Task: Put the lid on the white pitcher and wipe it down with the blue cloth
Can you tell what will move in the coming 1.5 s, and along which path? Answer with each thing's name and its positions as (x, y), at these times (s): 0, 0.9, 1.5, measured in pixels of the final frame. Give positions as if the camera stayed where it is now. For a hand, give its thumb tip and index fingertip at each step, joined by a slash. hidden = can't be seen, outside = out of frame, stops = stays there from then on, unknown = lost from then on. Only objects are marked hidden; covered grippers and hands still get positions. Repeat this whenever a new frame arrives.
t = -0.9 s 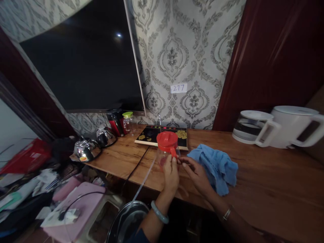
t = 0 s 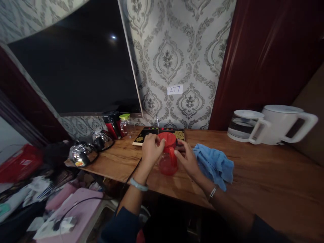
glass pitcher with red handle: (168, 160) (167, 156) (167, 153)
red round lid: (167, 138) (147, 132) (125, 158)
left hand: (162, 139)/(161, 142) (144, 129)/(139, 139) (123, 157)/(119, 161)
right hand: (175, 150)/(176, 141) (171, 160)/(171, 164) (174, 154)/(174, 158)

